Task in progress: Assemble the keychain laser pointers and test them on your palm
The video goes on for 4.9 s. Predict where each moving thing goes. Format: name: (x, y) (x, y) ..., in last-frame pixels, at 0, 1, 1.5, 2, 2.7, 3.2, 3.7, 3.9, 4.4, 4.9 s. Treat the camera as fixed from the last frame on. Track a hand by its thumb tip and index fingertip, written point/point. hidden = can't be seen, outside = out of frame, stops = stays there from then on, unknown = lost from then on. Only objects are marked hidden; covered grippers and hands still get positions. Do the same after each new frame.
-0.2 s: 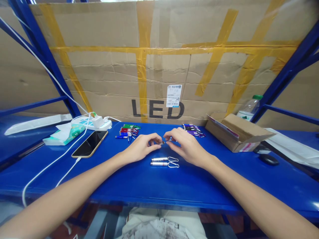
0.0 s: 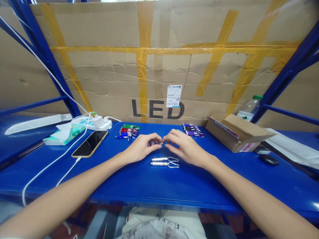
left hand: (162, 146)/(163, 144) (161, 142)/(160, 137) (162, 144)/(160, 141) (162, 145)/(162, 141) (162, 149)/(162, 146) (161, 145)/(162, 143) (162, 144)/(163, 145) (162, 144)/(162, 144) (162, 145)/(162, 145) (160, 145)/(157, 147)
right hand: (168, 145)/(163, 144) (173, 143)/(171, 144) (175, 142)/(172, 144) (175, 141)/(174, 144) (167, 142)/(167, 143) (167, 143)/(167, 144) (167, 143)/(165, 145) (167, 143)/(165, 144) (168, 143)/(166, 146) (163, 147)/(166, 149)

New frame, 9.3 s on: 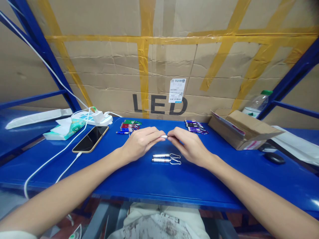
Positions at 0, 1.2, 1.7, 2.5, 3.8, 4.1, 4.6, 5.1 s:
silver carabiner clip: hidden (176, 136) (174, 137) (174, 135) (167, 137) (167, 139) (168, 137) (168, 136)
right hand: (170, 139)/(168, 141) (176, 132)/(175, 134) (177, 136)/(175, 138) (176, 135)/(175, 137) (169, 141)/(165, 143) (169, 142)/(165, 147) (168, 140)/(165, 142) (169, 140)/(162, 140)

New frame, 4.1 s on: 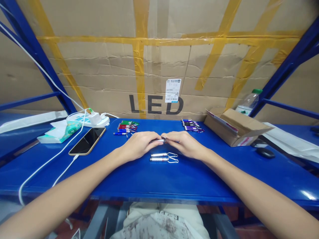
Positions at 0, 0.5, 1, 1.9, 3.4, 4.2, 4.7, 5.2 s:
silver laser pointer: (162, 140) (162, 141) (162, 139) (159, 133) (156, 145) (159, 147) (161, 149) (159, 151)
silver carabiner clip: (164, 138) (165, 136) (165, 136) (164, 132) (167, 146) (169, 147) (170, 149) (172, 154)
left hand: (162, 143)/(161, 141) (162, 143)/(162, 141) (162, 140)/(162, 141) (158, 133)/(159, 135) (158, 145)/(158, 145) (160, 148)/(159, 148) (162, 147)/(160, 149) (164, 161)/(161, 152)
right hand: (166, 141)/(162, 146) (165, 140)/(163, 141) (166, 139)/(160, 140) (169, 135)/(161, 133) (170, 147)/(170, 146) (169, 148)/(169, 146) (169, 149)/(169, 149) (170, 149)/(172, 150)

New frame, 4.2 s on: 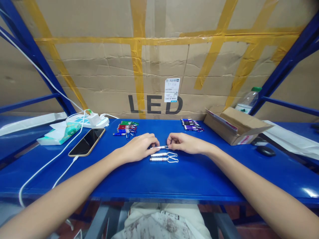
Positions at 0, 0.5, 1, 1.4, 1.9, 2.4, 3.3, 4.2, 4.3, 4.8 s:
silver laser pointer: (159, 147) (161, 149) (158, 151) (158, 150) (158, 150) (157, 152) (151, 150) (144, 146) (148, 146) (157, 147)
silver keychain laser pointer: (159, 155) (159, 155) (158, 154) (158, 153) (158, 153) (157, 154) (152, 152) (145, 148) (150, 149) (158, 150)
silver keychain laser pointer: (158, 159) (158, 159) (162, 158) (163, 156) (163, 156) (163, 157) (157, 155) (147, 151) (153, 151) (162, 153)
silver carabiner clip: (169, 147) (170, 149) (172, 153) (171, 152) (171, 152) (170, 153) (163, 151) (152, 145) (158, 145) (166, 146)
left hand: (159, 148)/(159, 148) (162, 147)/(160, 149) (164, 161)/(161, 152) (164, 156)/(159, 151) (165, 156)/(163, 150) (164, 158)/(161, 153) (158, 157)/(155, 152) (148, 152)/(146, 148) (154, 152)/(152, 147) (163, 157)/(162, 148)
right hand: (168, 148)/(169, 146) (169, 149)/(169, 149) (170, 149)/(172, 150) (169, 147)/(172, 149) (182, 132)/(183, 130) (198, 127)/(194, 124) (193, 131)/(192, 127) (190, 129)/(188, 127) (184, 130)/(183, 130) (163, 150)/(167, 148)

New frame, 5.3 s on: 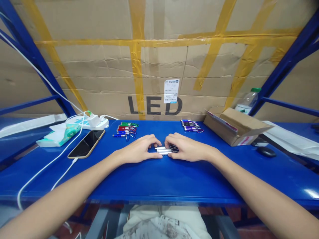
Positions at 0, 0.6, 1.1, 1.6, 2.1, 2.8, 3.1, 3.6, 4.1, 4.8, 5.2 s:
silver keychain laser pointer: (164, 153) (161, 152) (166, 136) (166, 136) (163, 140) (165, 141) (164, 141) (163, 138) (163, 139) (166, 139) (170, 135)
left hand: (163, 156)/(162, 147) (143, 115)/(154, 123) (137, 112)/(152, 121) (132, 111)/(151, 119) (129, 110)/(150, 118) (130, 110)/(150, 117) (130, 110)/(151, 117) (131, 110)/(151, 118) (132, 111)/(151, 119) stops
right hand: (169, 155)/(168, 151) (163, 153)/(165, 152) (166, 135)/(162, 137) (165, 140)/(159, 137) (164, 143)/(161, 147) (164, 142)/(163, 147) (164, 143)/(160, 145) (165, 142)/(158, 138) (165, 144)/(158, 141) (166, 143)/(161, 141) (169, 139)/(163, 136)

